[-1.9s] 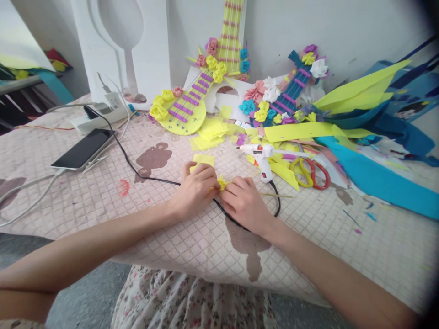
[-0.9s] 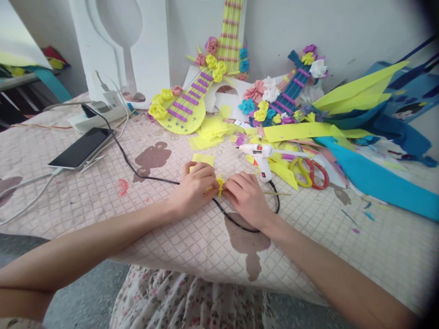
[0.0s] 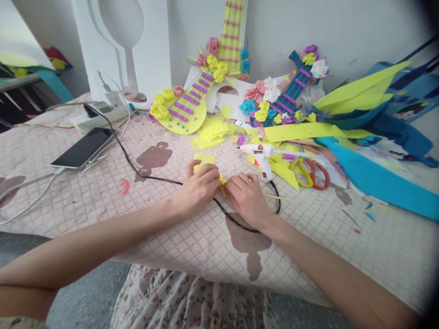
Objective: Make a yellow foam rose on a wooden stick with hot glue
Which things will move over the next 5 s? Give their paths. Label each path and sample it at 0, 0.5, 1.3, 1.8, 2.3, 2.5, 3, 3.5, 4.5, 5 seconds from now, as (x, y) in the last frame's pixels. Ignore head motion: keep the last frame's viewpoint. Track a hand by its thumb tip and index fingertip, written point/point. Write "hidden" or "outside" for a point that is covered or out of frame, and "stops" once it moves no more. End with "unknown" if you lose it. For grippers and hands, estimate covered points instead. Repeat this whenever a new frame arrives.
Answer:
thin wooden stick: (254, 193) (255, 192) (253, 192) (252, 192) (252, 193) (253, 193) (259, 195) (304, 203) (273, 178) (273, 178)
white hot glue gun: (261, 155) (261, 155) (261, 155) (261, 155) (261, 155) (261, 155) (261, 155) (261, 155) (267, 173) (259, 181)
left hand: (219, 185)/(219, 190) (219, 185)/(219, 190) (219, 183)/(218, 189) (219, 184)/(219, 189) (218, 184)/(219, 190) (220, 185)/(218, 190) (218, 184)/(217, 189) (217, 182)/(216, 187) (211, 180)/(215, 188) (212, 181)/(217, 189)
right hand: (227, 188)/(227, 194) (224, 194)/(227, 200) (236, 191)/(240, 195) (225, 189)/(224, 193) (224, 188)/(224, 194) (227, 191)/(228, 192) (261, 196)/(264, 201) (283, 182)/(287, 183) (262, 187)/(261, 185) (259, 197)/(261, 194)

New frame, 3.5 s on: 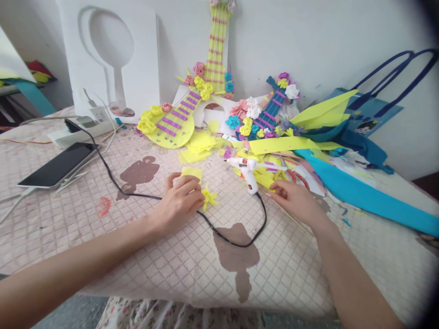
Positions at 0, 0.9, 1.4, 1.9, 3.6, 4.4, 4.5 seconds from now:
thin wooden stick: (288, 214) (259, 190) stops
white hot glue gun: (246, 169) (253, 188) (245, 197) hidden (251, 203) (256, 204) (257, 204)
right hand: (268, 193)/(272, 194) (248, 200)/(247, 198) (245, 211)/(247, 207) unknown

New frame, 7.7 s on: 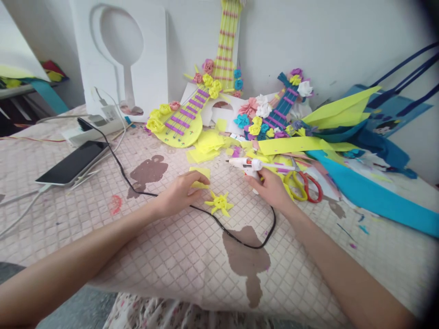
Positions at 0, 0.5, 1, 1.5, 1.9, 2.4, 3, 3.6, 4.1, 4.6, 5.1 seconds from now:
thin wooden stick: (267, 189) (267, 189) (309, 203) (252, 213) (247, 215) (251, 215) stops
left hand: (201, 190)/(209, 186) (209, 193)/(208, 195) (203, 192)/(205, 193) (207, 200)/(209, 201) (210, 207)/(213, 206) (214, 208)/(215, 209) (217, 208)/(215, 211) stops
right hand: (247, 177)/(249, 172) (281, 178)/(279, 180) (289, 199)/(292, 203) (244, 212)/(237, 214) (233, 214)/(229, 215) (230, 214)/(229, 215) (227, 213)/(227, 214) (228, 213)/(227, 214) stops

